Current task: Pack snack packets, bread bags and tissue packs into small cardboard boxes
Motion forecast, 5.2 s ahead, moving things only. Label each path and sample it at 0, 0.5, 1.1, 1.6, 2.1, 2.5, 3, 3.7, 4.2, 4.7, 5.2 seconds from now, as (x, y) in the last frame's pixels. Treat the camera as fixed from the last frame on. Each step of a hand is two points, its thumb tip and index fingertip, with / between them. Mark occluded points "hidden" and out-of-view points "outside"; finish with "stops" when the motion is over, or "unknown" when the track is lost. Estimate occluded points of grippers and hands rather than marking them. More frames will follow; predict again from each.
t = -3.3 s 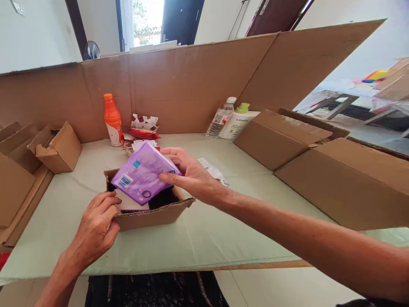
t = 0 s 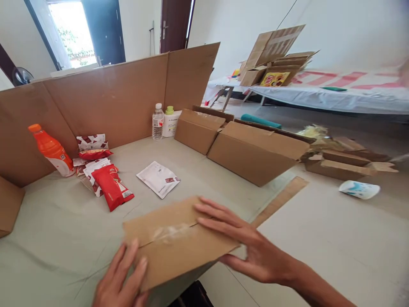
small cardboard box: (176, 241) (225, 162) (187, 147) stops
small cardboard box: (9, 205) (9, 205) (9, 205) (9, 205) outside (108, 257) (108, 265) (109, 270) (106, 262) (118, 263) (115, 250)
white snack pouch: (158, 179) (158, 179) (158, 179) (145, 191) (136, 186) (135, 184) (144, 187) (151, 187) (146, 193) (87, 257) (102, 287)
red snack packet: (112, 187) (112, 187) (112, 187) (112, 187) (112, 187) (112, 187) (112, 187) (101, 192) (98, 194) stops
right hand: (216, 249)/(199, 220) (233, 180)/(238, 157) (201, 158)/(210, 141) (153, 202)/(152, 191) (144, 196)/(144, 185) (144, 192)/(146, 180) (147, 173)/(148, 171) (112, 186)/(115, 181) (140, 187)/(145, 185) (96, 254)/(102, 262) (94, 285)/(91, 292)

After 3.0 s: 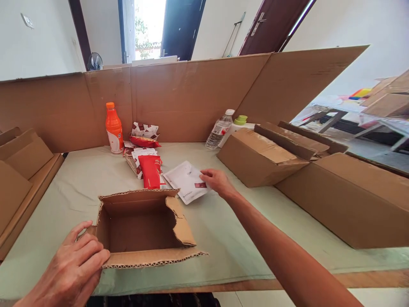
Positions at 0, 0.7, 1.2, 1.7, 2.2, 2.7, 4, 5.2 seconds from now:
small cardboard box: (144, 229) (144, 230) (144, 224) (151, 236) (147, 222) (154, 225) stops
white snack pouch: (187, 182) (194, 185) (189, 188) (149, 210) (147, 239) (152, 238) stops
red snack packet: (151, 171) (147, 170) (145, 171) (145, 171) (145, 171) (144, 174) (139, 223) (148, 223)
left hand: (97, 255)/(114, 263) (91, 255)/(110, 256) (98, 250)/(114, 252) (105, 254)/(115, 259) (123, 256)/(127, 261) (122, 256)/(148, 252) (120, 261)/(130, 249) (122, 268)/(136, 248)
right hand: (195, 170)/(195, 169) (155, 170)/(157, 167) (186, 179)/(191, 180) (164, 208)/(166, 217) (150, 232)/(143, 236) (142, 171)/(150, 172) (146, 214)/(145, 219) unknown

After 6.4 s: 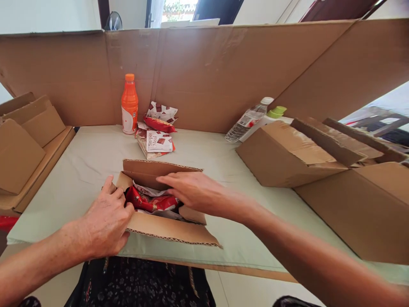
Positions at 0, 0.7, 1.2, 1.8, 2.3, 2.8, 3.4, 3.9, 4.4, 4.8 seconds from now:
small cardboard box: (163, 205) (161, 199) (159, 200) (221, 204) (356, 212) (317, 194) stops
small cardboard box: (18, 155) (18, 155) (18, 155) hidden hidden hidden outside (125, 182) (152, 179) (153, 180)
white Super Meal pouch: (152, 190) (163, 190) hidden hidden hidden hidden hidden hidden hidden hidden
left hand: (128, 232)/(125, 218) (119, 204)/(121, 185) (120, 202)/(131, 190) (183, 194)/(205, 187) (314, 200)/(339, 180) (200, 208)/(210, 197) outside (96, 191)/(100, 195) (117, 197)/(130, 201) unknown
right hand: (171, 188)/(158, 186) (192, 174)/(181, 162) (186, 229)/(179, 194) (266, 238)/(267, 206) (394, 236)/outside (375, 230)/outside (176, 216)/(173, 207) (178, 197)/(172, 191) (167, 133)/(165, 127) (168, 126)/(171, 122)

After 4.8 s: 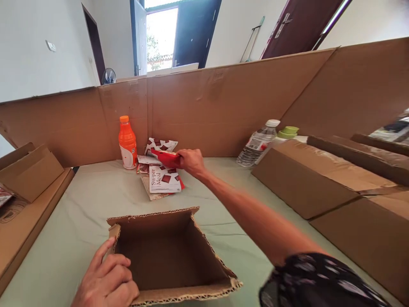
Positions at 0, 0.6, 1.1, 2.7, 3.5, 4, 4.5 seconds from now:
small cardboard box: (173, 268) (178, 275) outside (183, 298) (182, 276) stops
red snack packet: (167, 159) (237, 201) (169, 273) (179, 294) stops
white Super Meal pouch: (165, 179) (165, 179) (165, 179) (190, 206) (175, 270) stops
white Super Meal pouch: (148, 159) (148, 159) (148, 159) (148, 159) (148, 159) (147, 161) (242, 159)
right hand: (174, 161)/(175, 157) (255, 200)/(247, 201) (189, 256)/(181, 269) (225, 196)/(223, 211) (174, 174)/(163, 178) (147, 167)/(148, 162) (233, 181)/(228, 183)

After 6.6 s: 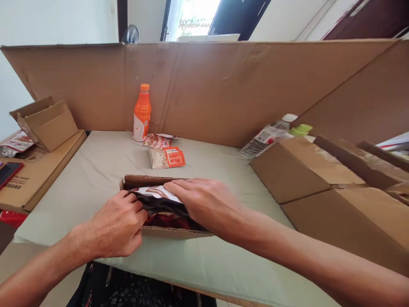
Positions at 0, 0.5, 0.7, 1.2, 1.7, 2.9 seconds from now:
small cardboard box: (163, 211) (165, 212) (161, 207) (162, 205) (163, 206) (181, 202)
white Super Meal pouch: (173, 152) (150, 198) (160, 198) (160, 198) (160, 198) hidden
left hand: (139, 227)/(139, 227) (131, 220)/(141, 212) (121, 220)/(118, 193) (130, 210)/(129, 191) (133, 204)/(134, 185) (137, 210)/(154, 200)

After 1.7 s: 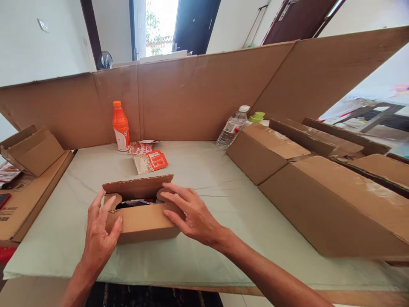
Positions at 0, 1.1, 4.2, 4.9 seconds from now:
small cardboard box: (141, 210) (154, 205) (237, 149) (237, 149)
small cardboard box: (33, 151) (33, 151) (115, 195) (136, 211)
left hand: (116, 213)/(114, 194) (122, 218)/(135, 205) (83, 209)/(93, 209) (102, 226)/(113, 224)
right hand: (165, 205)/(157, 193) (183, 232)/(172, 204) (191, 216)/(188, 203) (148, 175)/(149, 170)

